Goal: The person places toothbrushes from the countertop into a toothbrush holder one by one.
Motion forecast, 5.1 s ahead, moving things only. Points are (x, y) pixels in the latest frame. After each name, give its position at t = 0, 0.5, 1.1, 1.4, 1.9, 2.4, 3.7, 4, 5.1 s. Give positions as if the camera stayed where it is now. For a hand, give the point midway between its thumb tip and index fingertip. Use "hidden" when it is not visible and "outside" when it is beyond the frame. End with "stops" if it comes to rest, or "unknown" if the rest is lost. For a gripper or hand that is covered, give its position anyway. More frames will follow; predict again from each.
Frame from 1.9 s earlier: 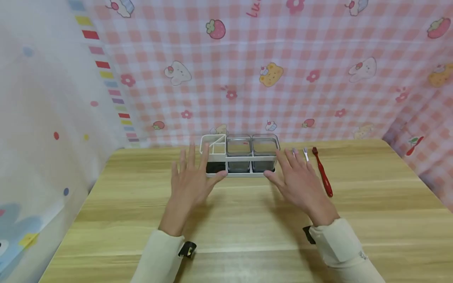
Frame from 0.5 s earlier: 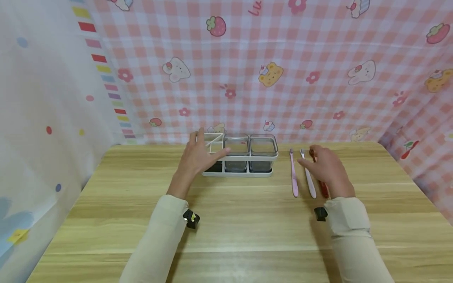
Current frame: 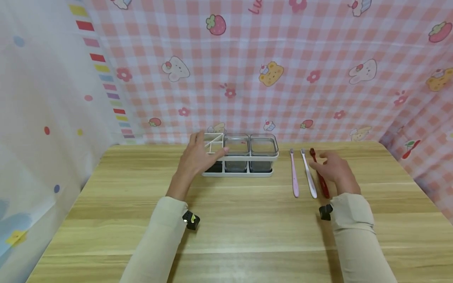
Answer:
red toothbrush: (319, 173) (319, 173) (319, 172) (318, 171) (321, 170) (323, 163) (313, 144) (310, 138) (284, 119)
right hand: (310, 158) (309, 160) (308, 162) (310, 163) (314, 161) (320, 153) (315, 134) (314, 128) (297, 112)

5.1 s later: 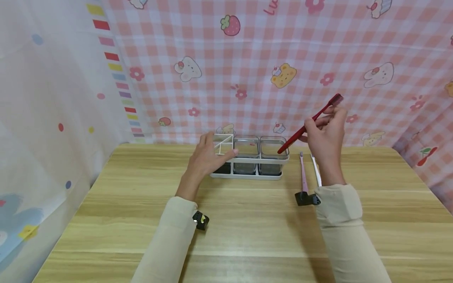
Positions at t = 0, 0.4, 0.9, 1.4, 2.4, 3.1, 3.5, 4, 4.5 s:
red toothbrush: (310, 123) (301, 116) (286, 108) (271, 108) (246, 116) (243, 120) (241, 122) (239, 123) (237, 127)
right hand: (310, 114) (301, 108) (287, 100) (270, 101) (246, 109) (241, 113) (240, 114) (239, 115) (237, 118)

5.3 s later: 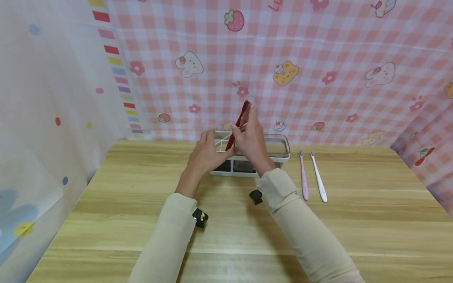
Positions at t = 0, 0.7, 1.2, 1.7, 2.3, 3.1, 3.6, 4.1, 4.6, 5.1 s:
red toothbrush: (236, 130) (232, 137) (232, 141) stops
right hand: (235, 122) (230, 130) (231, 134) (232, 135) (233, 135) (254, 131) (270, 130) (292, 132) (302, 146) (305, 163)

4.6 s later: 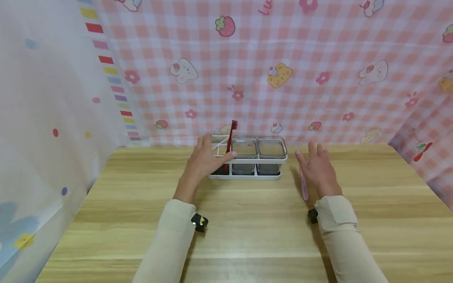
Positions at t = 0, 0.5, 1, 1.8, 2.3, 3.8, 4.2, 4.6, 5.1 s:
white toothbrush: (316, 176) (317, 176) (315, 176) (318, 174) (317, 164) (307, 130) (302, 126) (293, 123) (280, 120)
right hand: (299, 146) (303, 163) (306, 165) (314, 160) (316, 151) (314, 121) (308, 118) (301, 116) (287, 113)

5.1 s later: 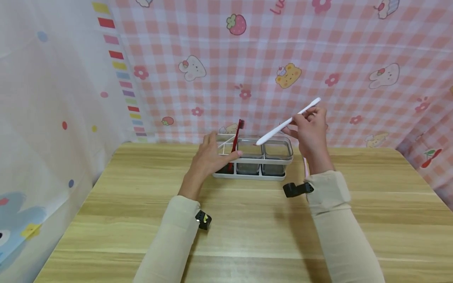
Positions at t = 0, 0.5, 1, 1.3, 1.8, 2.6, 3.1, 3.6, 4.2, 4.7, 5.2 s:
white toothbrush: (289, 121) (276, 120) (265, 125) (261, 125) (260, 124) (253, 124) (248, 127) (244, 131) (241, 134) (238, 137) (237, 140)
right hand: (295, 114) (283, 114) (271, 117) (268, 117) (265, 116) (258, 116) (252, 119) (247, 123) (243, 126) (241, 127) (238, 131)

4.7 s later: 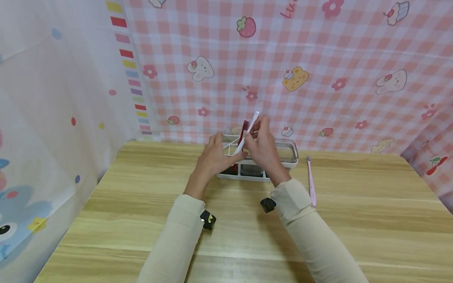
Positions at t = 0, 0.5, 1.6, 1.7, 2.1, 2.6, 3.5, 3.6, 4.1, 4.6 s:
white toothbrush: (244, 138) (242, 141) (239, 147) stops
right hand: (247, 129) (244, 132) (242, 139) (242, 140) (241, 141) (240, 141) (267, 138) (271, 137) (293, 135) (304, 140)

